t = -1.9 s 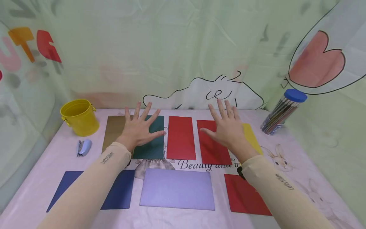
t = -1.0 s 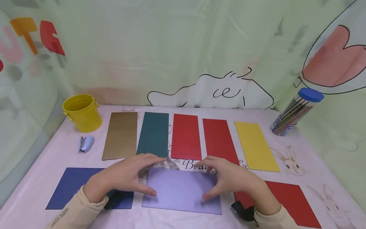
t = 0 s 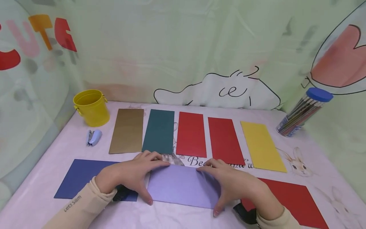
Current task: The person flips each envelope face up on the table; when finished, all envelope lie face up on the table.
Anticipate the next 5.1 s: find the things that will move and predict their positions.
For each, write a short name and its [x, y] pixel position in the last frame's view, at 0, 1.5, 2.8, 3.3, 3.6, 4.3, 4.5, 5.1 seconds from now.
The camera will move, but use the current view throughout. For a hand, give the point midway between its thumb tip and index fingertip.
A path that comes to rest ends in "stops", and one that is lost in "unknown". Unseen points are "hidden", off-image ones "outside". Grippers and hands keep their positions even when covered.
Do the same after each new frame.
lavender envelope: [184, 186] [187, 176] [186, 179] [186, 181] [186, 181] [193, 179] stops
dark blue envelope: [85, 176] [85, 176] [85, 176] [85, 176] [85, 176] [85, 176] [85, 176] [101, 182]
left hand: [172, 182] [169, 177] [171, 172] [171, 174] [171, 173] [131, 167] [104, 171] [86, 179]
right hand: [211, 190] [223, 183] [218, 173] [217, 174] [217, 175] [201, 177] [175, 176] [139, 185]

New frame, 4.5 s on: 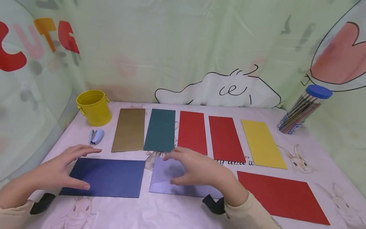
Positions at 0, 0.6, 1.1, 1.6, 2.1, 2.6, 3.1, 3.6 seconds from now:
dark blue envelope: [104, 177] [104, 179] [105, 179] [104, 178] [104, 178] [100, 174] [102, 169] [104, 168]
left hand: [107, 168] [90, 177] [90, 179] [90, 180] [88, 180] [85, 172] [84, 153] [87, 158]
right hand: [176, 173] [141, 182] [143, 185] [144, 184] [144, 186] [144, 179] [143, 154] [143, 158]

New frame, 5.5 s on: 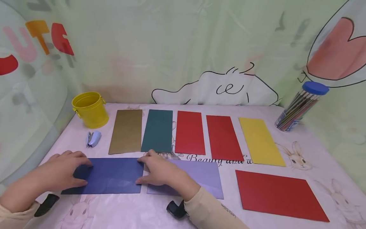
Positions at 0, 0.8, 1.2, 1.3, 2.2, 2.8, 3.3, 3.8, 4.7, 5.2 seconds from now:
red envelope: [278, 194] [278, 194] [278, 194] [279, 191] [280, 195] [281, 196] [288, 194] [278, 192] [273, 193] [273, 194]
left hand: [102, 174] [227, 165] [255, 186] [257, 190] [257, 200] [256, 200] [261, 175] [255, 183] [250, 187] [249, 189]
right hand: [146, 170] [255, 185] [298, 195] [300, 194] [303, 201] [308, 205] unknown

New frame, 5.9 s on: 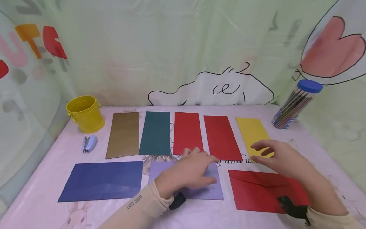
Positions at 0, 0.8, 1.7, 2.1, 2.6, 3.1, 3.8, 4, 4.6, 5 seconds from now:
gold-brown envelope: [124, 134] [124, 134] [124, 134] [125, 134] [124, 134] [124, 129] [125, 126] [124, 129] [124, 133] [124, 133]
left hand: [226, 171] [144, 144] [131, 149] [131, 150] [131, 152] [132, 147] [127, 136] [127, 140] [127, 145] [127, 146]
right hand: [258, 155] [163, 141] [142, 149] [144, 149] [144, 147] [146, 139] [142, 143] [142, 145] [142, 148] [142, 148]

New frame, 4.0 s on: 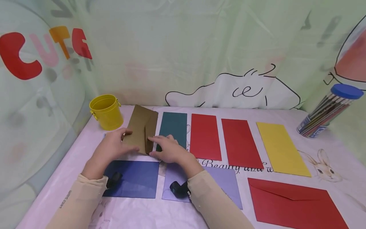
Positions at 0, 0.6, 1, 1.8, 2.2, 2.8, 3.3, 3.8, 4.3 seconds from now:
dark green envelope: [173, 130] [173, 130] [173, 130] [173, 130] [173, 130] [173, 135] [174, 136] [173, 135] [170, 119]
left hand: [144, 139] [144, 145] [144, 146] [148, 144] [162, 139] [179, 148] [179, 151] [180, 153] [179, 132]
right hand: [158, 146] [158, 149] [158, 149] [159, 145] [173, 139] [189, 145] [190, 147] [191, 146] [193, 136]

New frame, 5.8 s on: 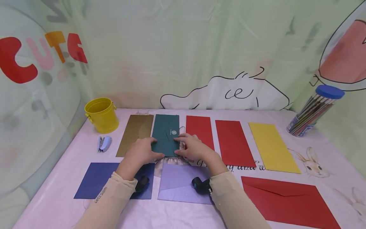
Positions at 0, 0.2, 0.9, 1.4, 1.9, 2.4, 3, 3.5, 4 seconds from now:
red envelope: [200, 132] [200, 132] [200, 132] [200, 132] [200, 132] [201, 137] [202, 137] [201, 120] [197, 132]
left hand: [168, 147] [168, 148] [168, 148] [172, 146] [195, 147] [205, 152] [205, 155] [202, 134] [203, 144]
right hand: [183, 146] [183, 146] [183, 147] [184, 145] [206, 146] [218, 147] [220, 145] [218, 136] [213, 143]

